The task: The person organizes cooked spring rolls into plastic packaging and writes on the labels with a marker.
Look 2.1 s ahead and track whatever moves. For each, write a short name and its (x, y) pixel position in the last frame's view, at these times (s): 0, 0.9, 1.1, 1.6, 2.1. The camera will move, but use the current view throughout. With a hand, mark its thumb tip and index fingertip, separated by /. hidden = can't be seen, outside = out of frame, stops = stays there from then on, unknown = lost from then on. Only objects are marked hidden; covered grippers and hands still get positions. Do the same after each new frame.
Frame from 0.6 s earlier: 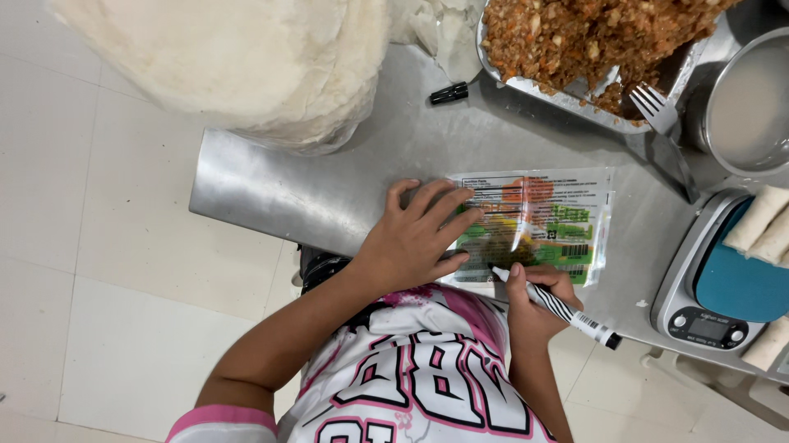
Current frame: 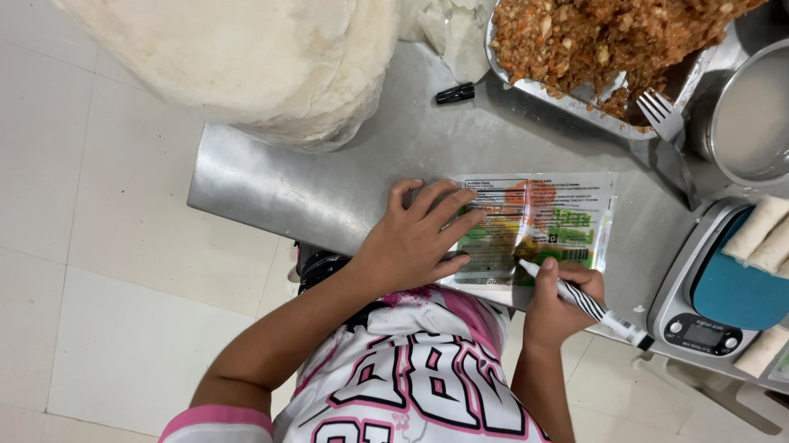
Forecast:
black and white striped marker: (584, 303) (559, 293) (558, 292) (613, 306) (606, 306)
right hand: (554, 263)/(557, 285) (524, 256)/(531, 275) (521, 256)/(529, 277) (583, 267)/(588, 290) (577, 267)/(587, 290)

